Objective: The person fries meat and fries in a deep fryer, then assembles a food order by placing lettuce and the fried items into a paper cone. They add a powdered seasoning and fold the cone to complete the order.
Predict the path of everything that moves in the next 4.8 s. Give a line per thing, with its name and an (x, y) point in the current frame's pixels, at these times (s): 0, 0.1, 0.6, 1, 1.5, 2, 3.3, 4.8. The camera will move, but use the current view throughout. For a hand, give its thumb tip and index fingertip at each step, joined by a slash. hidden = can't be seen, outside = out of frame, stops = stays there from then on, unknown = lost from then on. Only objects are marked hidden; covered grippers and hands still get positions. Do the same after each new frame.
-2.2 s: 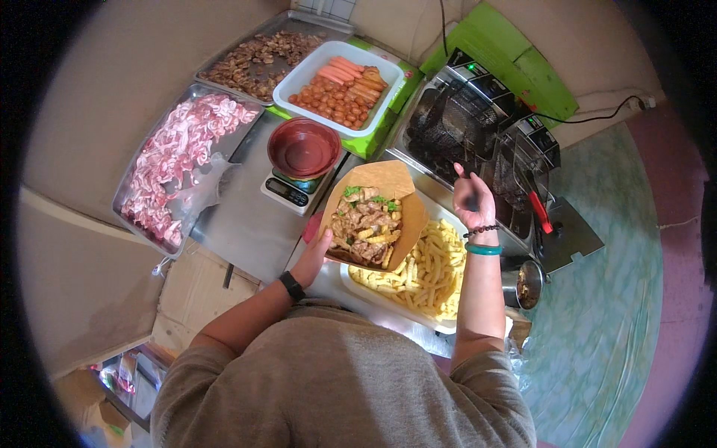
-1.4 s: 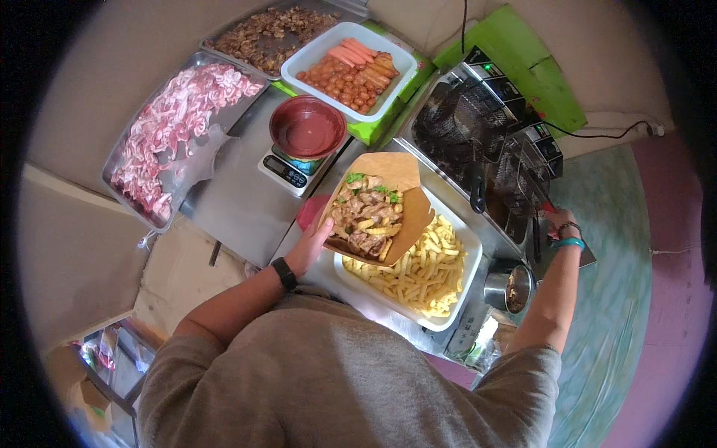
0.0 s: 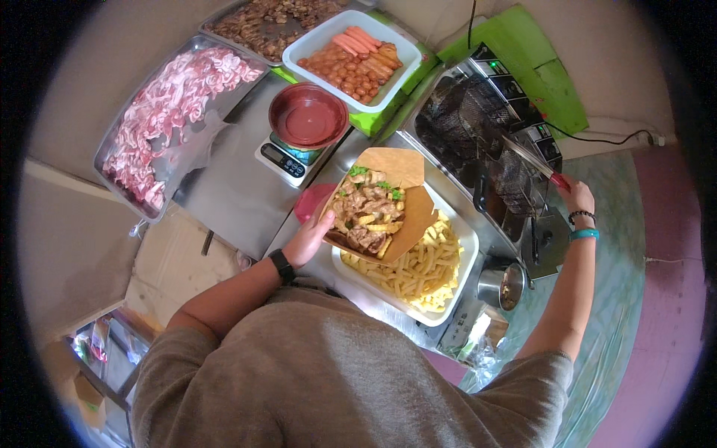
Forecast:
brown paper takeout box: (374, 205) (376, 205) (379, 206) (380, 209) (369, 211) (363, 216) (140, 352) outside
metal tongs with red handles: (536, 164) (539, 160) (498, 223) (574, 209) (538, 207) (536, 217) hidden hidden
left hand: (332, 211)/(342, 199) (334, 210)/(344, 199) (337, 210)/(345, 196) (336, 211)/(344, 195) (321, 216)/(330, 203) (309, 235)/(308, 217) (157, 392)/(154, 376) outside
right hand: (560, 188)/(561, 175) (570, 198)/(572, 184) (560, 279)/(563, 245) (581, 260)/(584, 248) (547, 224)/(547, 233) (402, 266)/(397, 236) (169, 363)/(165, 349) outside

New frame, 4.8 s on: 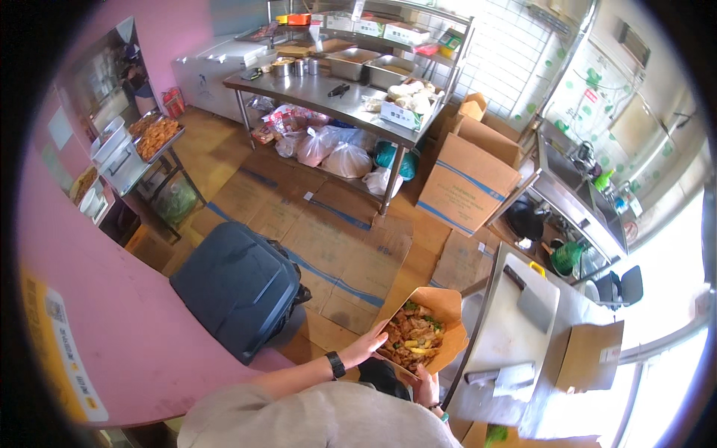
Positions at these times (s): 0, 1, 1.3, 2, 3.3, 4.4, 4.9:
brown paper takeout box: (421, 332) (366, 159) (342, 137) (308, 94) (327, 85) stops
long-handled metal ladle: hidden hidden hidden (351, 60) (345, 57) (347, 55) (335, 65)
left hand: (388, 334)/(392, 319) (342, 166)/(346, 170) (322, 143)/(327, 148) (297, 99)/(301, 107) (310, 81)/(310, 87) (314, 81)/(315, 87) (314, 80)/(316, 86)
right hand: (421, 365)/(426, 353) (376, 176)/(376, 175) (354, 146)/(354, 147) (325, 94)/(324, 96) (356, 62)/(355, 66) (367, 56)/(363, 60) (352, 66)/(348, 73)

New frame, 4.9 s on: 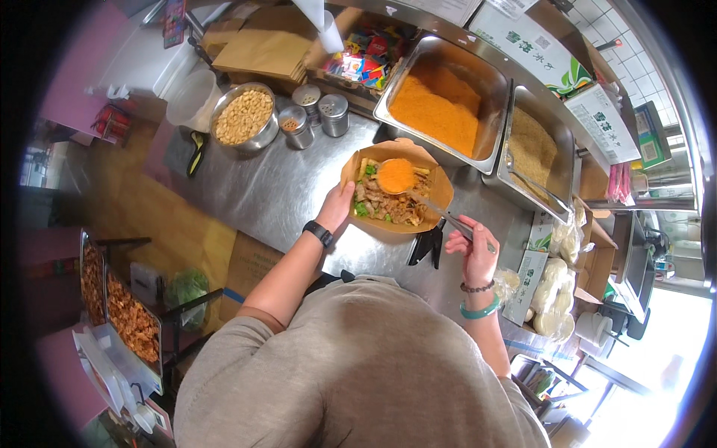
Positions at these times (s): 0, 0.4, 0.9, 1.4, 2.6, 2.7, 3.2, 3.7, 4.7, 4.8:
long-handled metal ladle: (431, 205) (439, 200) (461, 214) (430, 197) (430, 207) (449, 211) (468, 216) (498, 164) (464, 148) (464, 148)
left hand: (352, 183)/(358, 185) (352, 183)/(360, 187) (352, 183)/(359, 188) (353, 184)/(361, 186) (353, 184)/(361, 187) (355, 185)/(361, 187) (355, 184)/(361, 186) (356, 185)/(360, 182) (381, 186)/(377, 181) (380, 198)/(378, 185)
right hand: (482, 223)/(461, 219) (490, 211)/(470, 210) (510, 219)/(491, 220) (484, 204)/(464, 204) (491, 203)/(471, 209) (508, 205)/(489, 211) (526, 215)/(506, 218) (563, 192)/(543, 182) (422, 198)/(415, 192) (425, 210)/(419, 198)

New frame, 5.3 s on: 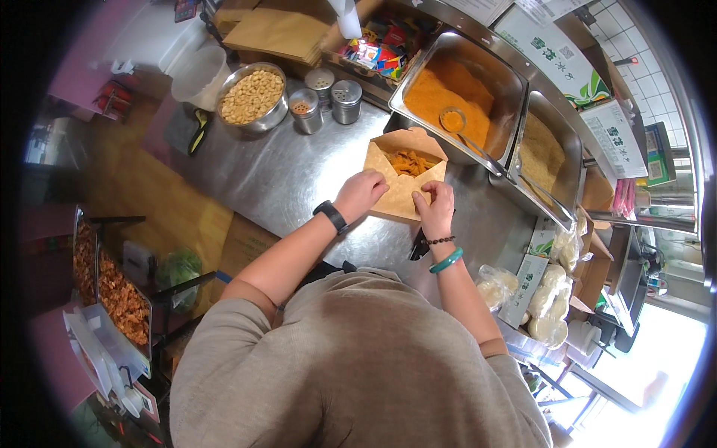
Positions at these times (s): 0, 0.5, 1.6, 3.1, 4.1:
brown paper takeout box: (404, 177) (404, 183) (387, 199) stops
left hand: (383, 192)/(381, 185) (415, 152)/(425, 141) (380, 217)/(383, 177) (371, 190)/(366, 164) (372, 187)/(362, 160)
right hand: (415, 197)/(425, 192) (415, 194)/(426, 185) (389, 200)/(395, 191) (383, 198)/(381, 175) (391, 193)/(396, 168)

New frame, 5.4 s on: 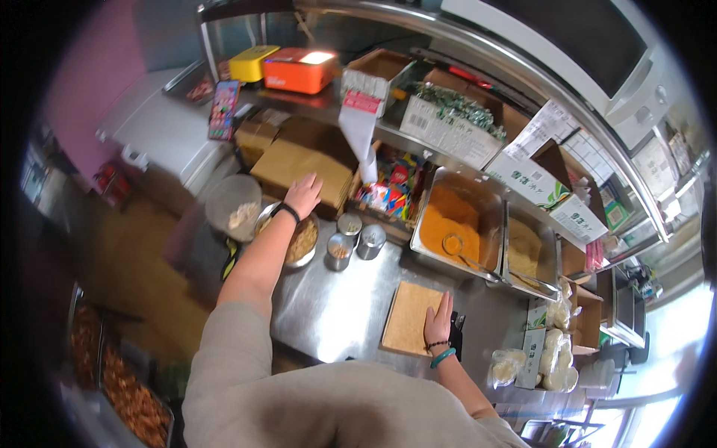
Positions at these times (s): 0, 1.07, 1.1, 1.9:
brown paper bag with handles: (303, 164) (300, 184) (298, 187) (381, 260)
left hand: (318, 200)/(319, 181) (292, 189)/(297, 183) (285, 191)/(289, 185) (311, 284)/(315, 272)
right hand: (431, 310)/(449, 293) (430, 309)/(447, 295) (429, 309)/(445, 295) (412, 303)/(431, 278)

